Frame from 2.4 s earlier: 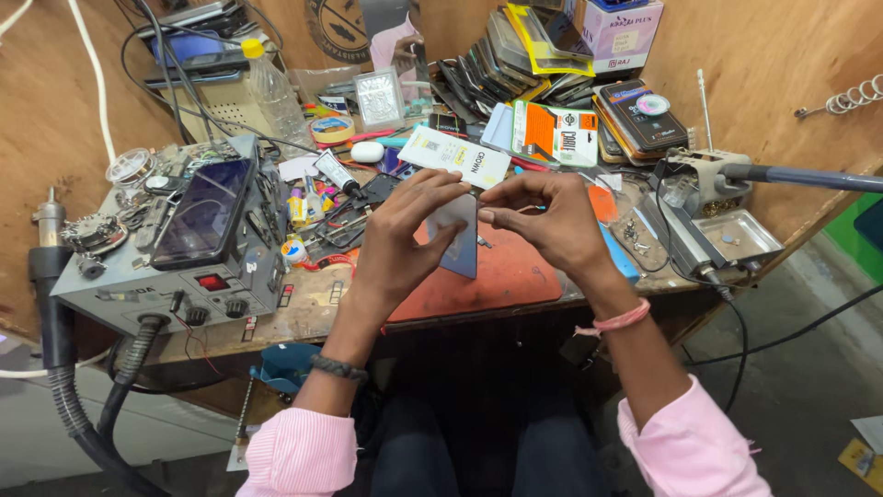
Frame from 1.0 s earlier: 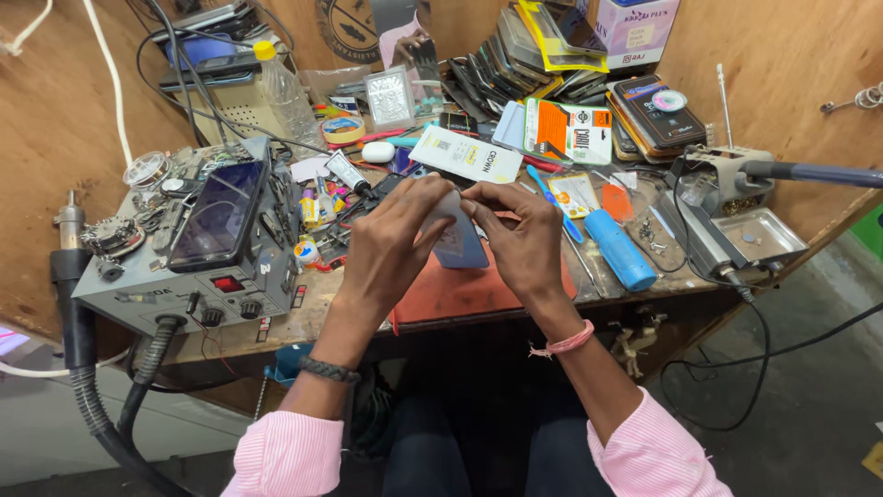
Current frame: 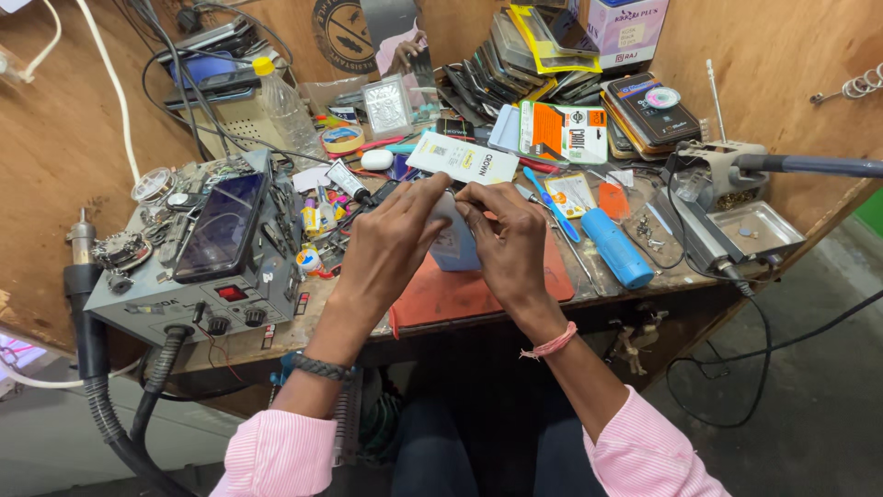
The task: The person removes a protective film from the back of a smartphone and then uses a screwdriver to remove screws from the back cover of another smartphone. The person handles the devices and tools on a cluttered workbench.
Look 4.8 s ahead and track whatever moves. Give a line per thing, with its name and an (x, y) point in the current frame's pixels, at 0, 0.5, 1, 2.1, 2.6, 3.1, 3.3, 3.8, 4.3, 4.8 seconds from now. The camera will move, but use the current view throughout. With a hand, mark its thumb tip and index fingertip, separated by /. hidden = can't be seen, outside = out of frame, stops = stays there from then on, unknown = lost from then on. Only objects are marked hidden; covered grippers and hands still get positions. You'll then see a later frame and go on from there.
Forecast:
blue and white gradient smartphone: (454, 233) (459, 232) (439, 251) (453, 242) (469, 226) (479, 220) stops
left hand: (446, 225)/(440, 180) (445, 227)/(465, 178) (442, 253)/(431, 229) (469, 244)/(455, 214) (496, 232)/(470, 197) (506, 227)/(479, 192) stops
right hand: (459, 206)/(458, 189) (482, 203)/(483, 195) (474, 232)/(473, 218) (489, 233)/(492, 216) (507, 223)/(511, 208) (519, 215)/(516, 206) stops

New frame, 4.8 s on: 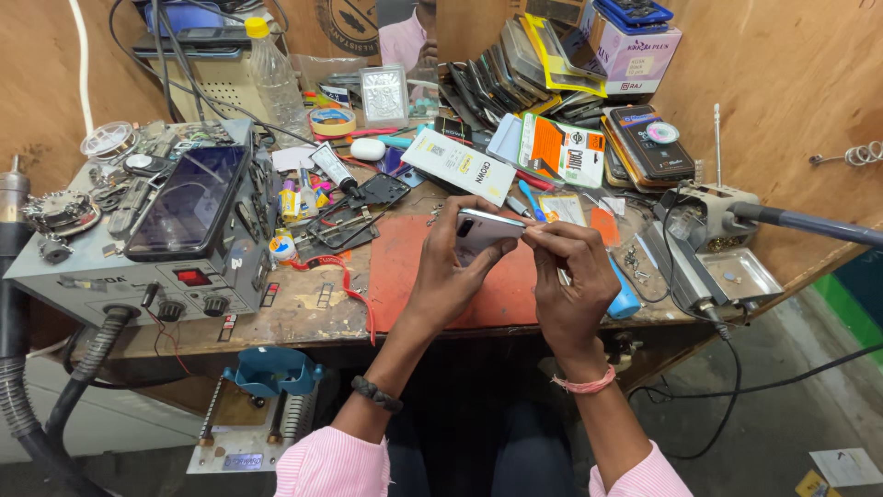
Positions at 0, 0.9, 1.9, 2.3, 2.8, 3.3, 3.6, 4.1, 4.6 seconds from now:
blue and white gradient smartphone: (488, 233) (488, 234) (503, 239) (477, 239) (466, 261) (462, 260) (461, 270) (439, 271) (437, 267)
left hand: (513, 243)/(489, 210) (514, 244)/(490, 214) (520, 250)/(501, 216) (485, 235)/(470, 217) (462, 226)/(473, 213) (430, 246)/(439, 248) (453, 288)/(453, 269) (437, 264)/(444, 263) (443, 262)/(443, 249)
right hand: (528, 236)/(534, 230) (529, 238)/(535, 233) (536, 240)/(540, 231) (544, 228)/(548, 213) (520, 242)/(522, 235) (540, 204)/(548, 202) (536, 237)/(537, 232) (481, 291)/(484, 277) (466, 276)/(473, 261)

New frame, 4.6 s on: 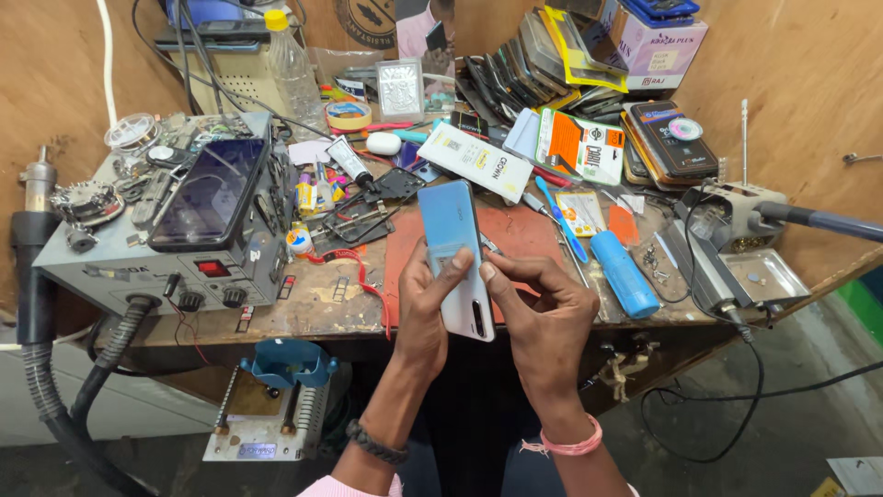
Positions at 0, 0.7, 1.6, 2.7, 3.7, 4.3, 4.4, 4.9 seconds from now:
blue and white gradient smartphone: (457, 260) (472, 268) (466, 239) (467, 240) (472, 245) stops
left hand: (463, 254)/(461, 242) (489, 272)/(477, 240) (485, 239)/(467, 209) (482, 236)/(471, 212) (493, 243)/(475, 220) (499, 250)/(479, 225) (497, 249)/(480, 225) (497, 251)/(481, 216)
right hand: (486, 269)/(494, 254) (514, 225)/(522, 211) (507, 201)/(509, 189) (505, 226)/(503, 216) (516, 226)/(512, 214) (518, 225)/(517, 210) (517, 224)/(514, 210) (520, 225)/(518, 218)

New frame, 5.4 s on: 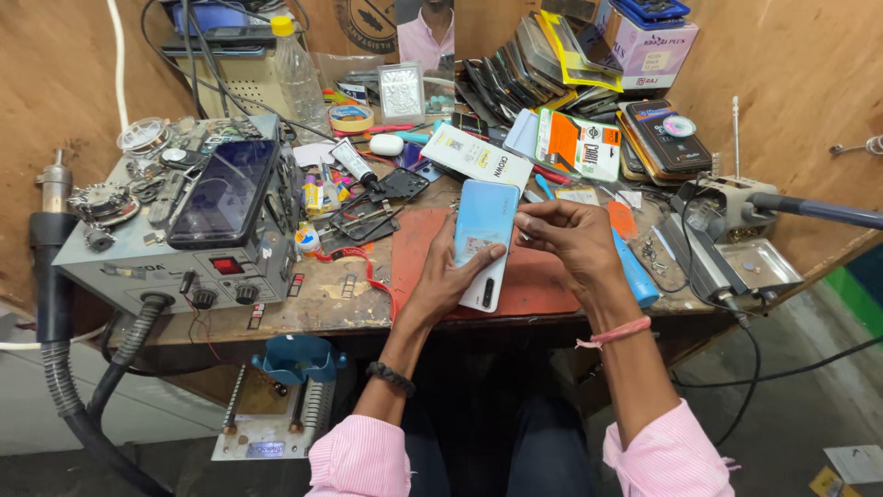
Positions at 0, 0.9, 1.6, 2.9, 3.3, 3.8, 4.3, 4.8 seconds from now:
blue and white gradient smartphone: (484, 244) (481, 244) (478, 244) (480, 246) (493, 232) (487, 223) (491, 227) (487, 235)
left hand: (501, 248)/(488, 217) (500, 244)/(484, 222) (491, 240)/(479, 225) (478, 242)/(480, 231) (490, 239)/(471, 191) (488, 237)/(484, 206) (482, 246)/(482, 239) (482, 246)/(478, 236)
right hand: (524, 218)/(521, 212) (526, 218)/(519, 222) (512, 247)/(508, 242) (535, 248)/(512, 250) (498, 259)/(505, 239) (477, 266)/(501, 227) (474, 270)/(509, 207) (466, 285)/(505, 207)

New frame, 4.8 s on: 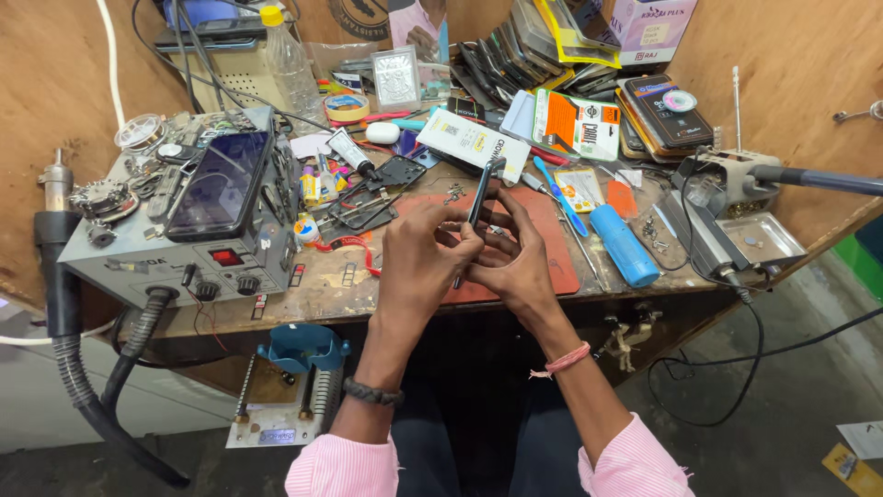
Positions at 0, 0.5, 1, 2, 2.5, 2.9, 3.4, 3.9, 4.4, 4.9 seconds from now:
blue and white gradient smartphone: (475, 217) (478, 218) (490, 220) (488, 216) (478, 227) (485, 220) (495, 226) stops
left hand: (469, 228)/(465, 218) (473, 236)/(460, 236) (483, 237)/(473, 235) (474, 235)/(471, 226) (455, 226)/(458, 215) (471, 232)/(464, 226) (487, 238)/(481, 227) stops
right hand: (456, 267)/(494, 188) (486, 225)/(496, 183) (481, 233)/(505, 159) (478, 228)/(507, 159) (482, 228)/(508, 156) (494, 220)/(522, 158) (502, 229)/(531, 163) stops

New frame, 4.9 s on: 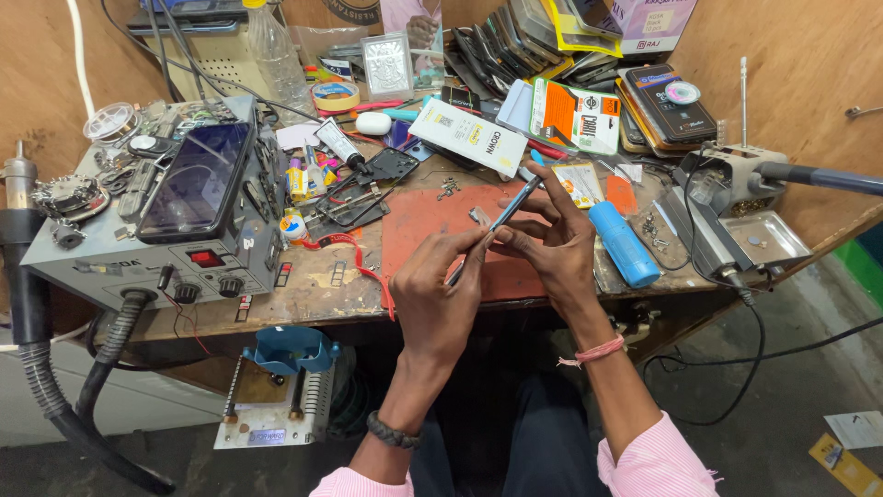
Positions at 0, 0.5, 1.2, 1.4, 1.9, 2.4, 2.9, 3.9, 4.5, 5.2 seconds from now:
small strip of clear film: hidden hidden (488, 229) (487, 230) (483, 226) (478, 222) (481, 226) hidden hidden (401, 237)
left hand: (485, 243)/(479, 228) (486, 249)/(488, 235) (493, 244)/(485, 240) (494, 243)/(482, 244) (494, 236)/(480, 235) (491, 238)/(468, 228) (503, 245)/(477, 230) (414, 222)/(402, 212) (477, 235)/(481, 212) (481, 247)/(487, 204)
right hand: (502, 232)/(533, 162) (504, 230)/(533, 167) (505, 232)/(529, 171) (502, 233)/(525, 171) (500, 229)/(522, 170) (492, 226)/(524, 169) (495, 228)/(524, 169) (485, 217)/(513, 169) (480, 219)/(504, 161) (495, 225)/(500, 164)

